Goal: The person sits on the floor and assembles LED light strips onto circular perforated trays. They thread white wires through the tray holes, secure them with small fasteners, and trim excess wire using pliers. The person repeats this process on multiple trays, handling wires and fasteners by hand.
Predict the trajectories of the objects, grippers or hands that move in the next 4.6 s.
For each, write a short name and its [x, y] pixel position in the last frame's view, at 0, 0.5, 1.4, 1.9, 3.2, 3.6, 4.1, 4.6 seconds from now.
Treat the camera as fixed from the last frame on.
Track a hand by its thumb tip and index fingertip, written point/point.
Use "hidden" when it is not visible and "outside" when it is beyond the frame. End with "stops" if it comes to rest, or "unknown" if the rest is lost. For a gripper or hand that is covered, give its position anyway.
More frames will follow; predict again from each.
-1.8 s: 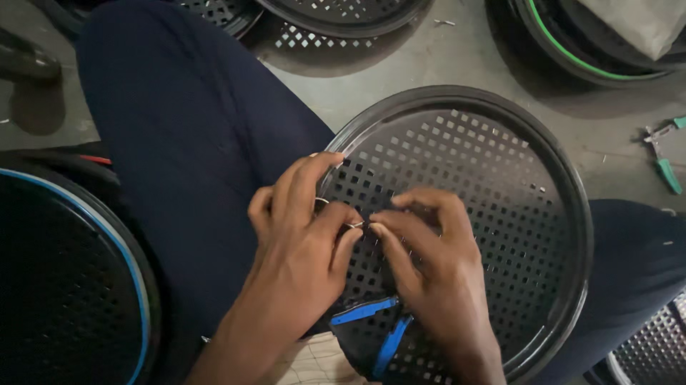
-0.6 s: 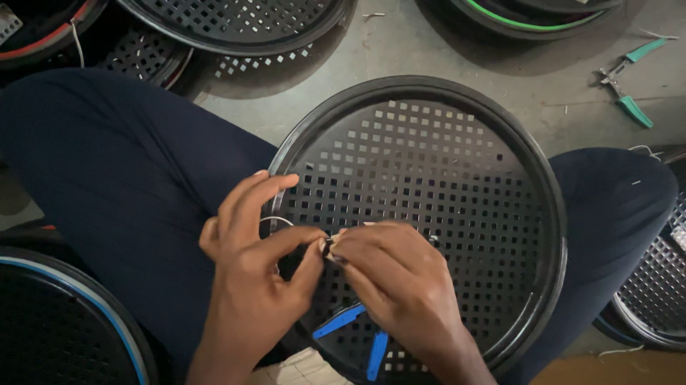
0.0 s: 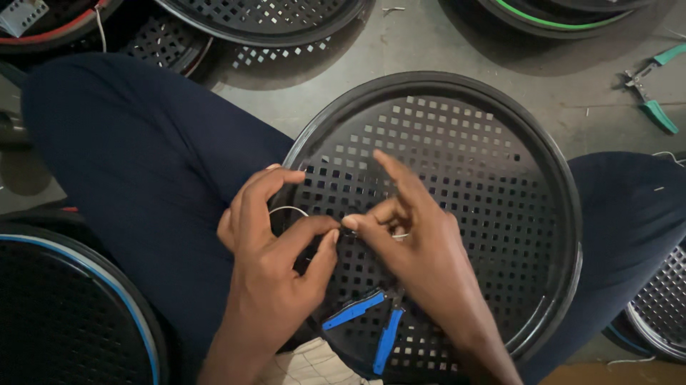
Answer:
white wire with black joints: [343, 229] [341, 227] [346, 229] [344, 236] [342, 230] [347, 232] [348, 243] [349, 239]
right hand: [358, 223]/[377, 163] [355, 238]/[352, 220] [375, 261]/[361, 225] [357, 265]/[348, 244] [357, 244]/[357, 228] [361, 236]/[360, 229] [356, 260]/[359, 242] [359, 250]/[358, 237]

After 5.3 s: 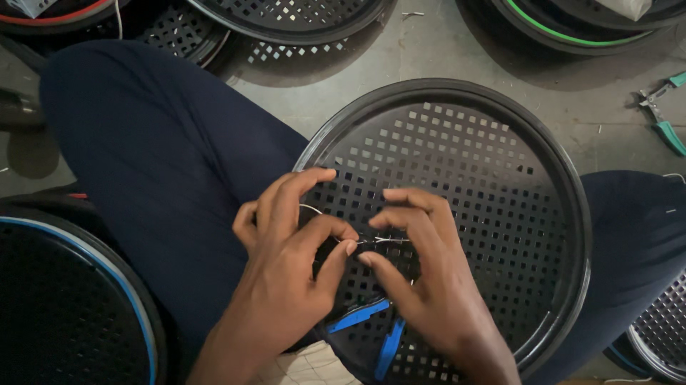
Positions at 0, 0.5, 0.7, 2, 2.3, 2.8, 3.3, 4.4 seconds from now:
white wire with black joints: [364, 242] [361, 242] [361, 239] [347, 219] [349, 219] [350, 218] [351, 219] [410, 217]
left hand: [351, 252]/[348, 246] [351, 247]/[351, 242] [353, 244]/[351, 241] [435, 243]/[453, 229] [437, 244]/[453, 232] [433, 246]/[455, 232] [438, 247]/[458, 231] [392, 227]/[401, 213]
right hand: [370, 262]/[378, 226] [381, 252]/[371, 237] [376, 247]/[369, 228] [467, 244]/[473, 236] [471, 243]/[475, 234] [472, 245]/[475, 235] [472, 248]/[476, 236] [512, 243]/[505, 226]

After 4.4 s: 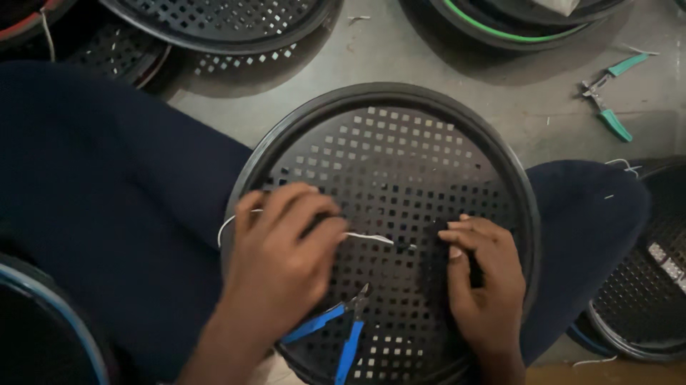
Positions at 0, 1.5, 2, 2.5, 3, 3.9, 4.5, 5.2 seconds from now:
white wire with black joints: [348, 234] [297, 231] [296, 231] [295, 232] [299, 230] [298, 232] [293, 235] [327, 257]
left hand: [332, 245]/[338, 231] [400, 251]/[402, 240] [399, 254]/[398, 245] [399, 252]/[399, 245] [398, 252]/[399, 242] [401, 250]/[401, 239] [391, 249]/[391, 241] [290, 228]/[290, 213]
right hand: [457, 251]/[449, 235] [423, 253]/[427, 241] [421, 253]/[426, 241] [421, 253]/[425, 241] [422, 254]/[426, 240] [421, 252]/[426, 240] [541, 245]/[539, 233] [597, 257]/[594, 244]

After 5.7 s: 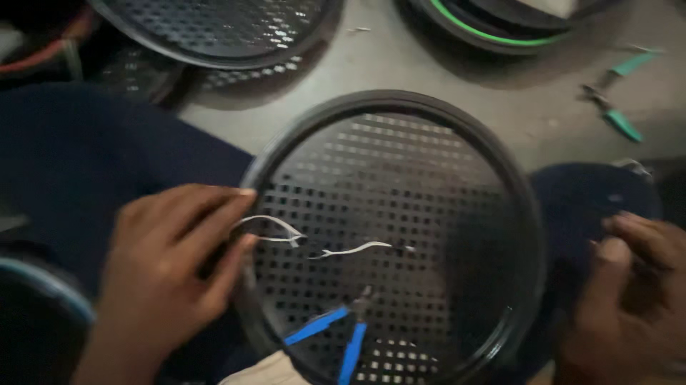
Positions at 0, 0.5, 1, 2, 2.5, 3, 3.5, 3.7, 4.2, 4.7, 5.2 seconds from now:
white wire with black joints: [316, 252] [287, 242] [282, 244] [270, 240] [272, 247] [247, 255] [262, 253] [259, 254] [255, 258] [252, 260] [259, 253]
left hand: [246, 245]/[243, 201] [271, 254]/[278, 215] [253, 247]/[256, 230] [237, 252]/[211, 224] [234, 259]/[209, 217] [244, 271]/[219, 240] [230, 247]/[219, 242] [223, 246]/[210, 237] [219, 259]/[238, 239] [249, 269]/[250, 252] [238, 258]/[245, 247]
right hand: [613, 245]/[616, 225] [299, 269]/[304, 241] [306, 253]/[302, 241] [274, 256]/[278, 237] [275, 264]/[272, 237] [264, 266]/[260, 246] [269, 272]/[271, 248] [269, 268]/[267, 255] [265, 269]/[268, 251] [266, 267]/[264, 259] [273, 263]/[267, 250]

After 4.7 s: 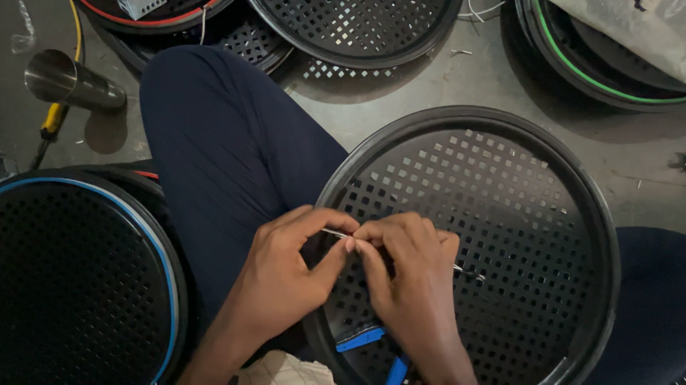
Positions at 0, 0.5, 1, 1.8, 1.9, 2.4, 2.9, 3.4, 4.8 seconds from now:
white wire with black joints: [349, 236] [354, 231] [352, 235] [353, 237] [352, 234] [376, 239] [371, 239] [373, 257] [367, 245]
round black perforated tray: [462, 259] [462, 259] [462, 259] [462, 259] [462, 259] [462, 259] [462, 259] [462, 259] [442, 253]
left hand: [351, 243]/[353, 228] [337, 232]/[343, 222] [342, 242]/[349, 221] [342, 237]/[342, 226] [351, 234]/[350, 222] [350, 229]/[353, 218] [354, 232]/[356, 218] [359, 244]/[360, 236] [330, 228]/[326, 209]
right hand: [359, 246]/[361, 238] [367, 244]/[367, 231] [364, 245]/[365, 230] [362, 247]/[364, 234] [363, 248]/[364, 235] [506, 252]/[505, 233] [392, 255]/[394, 236] [388, 266]/[397, 262] unknown

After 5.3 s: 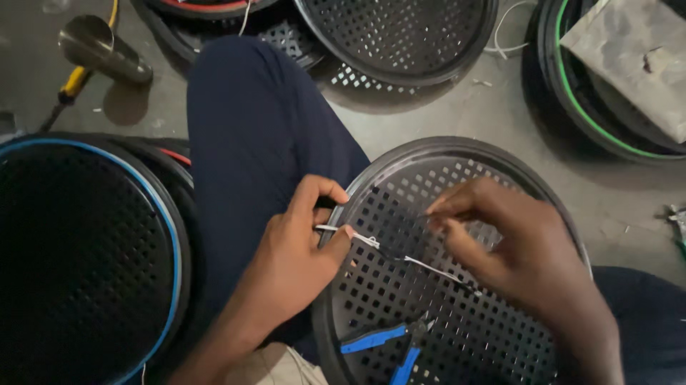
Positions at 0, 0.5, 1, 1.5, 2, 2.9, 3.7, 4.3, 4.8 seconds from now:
round black perforated tray: [454, 273] [452, 275] [438, 272] [448, 273] stops
right hand: [445, 227]/[442, 215] [436, 218]/[431, 205] [436, 221]/[433, 206] [428, 215]/[424, 197] [425, 209]/[420, 190] [422, 202]/[411, 199] [426, 205]/[419, 201] [427, 205]/[418, 199] [416, 216]/[405, 207]

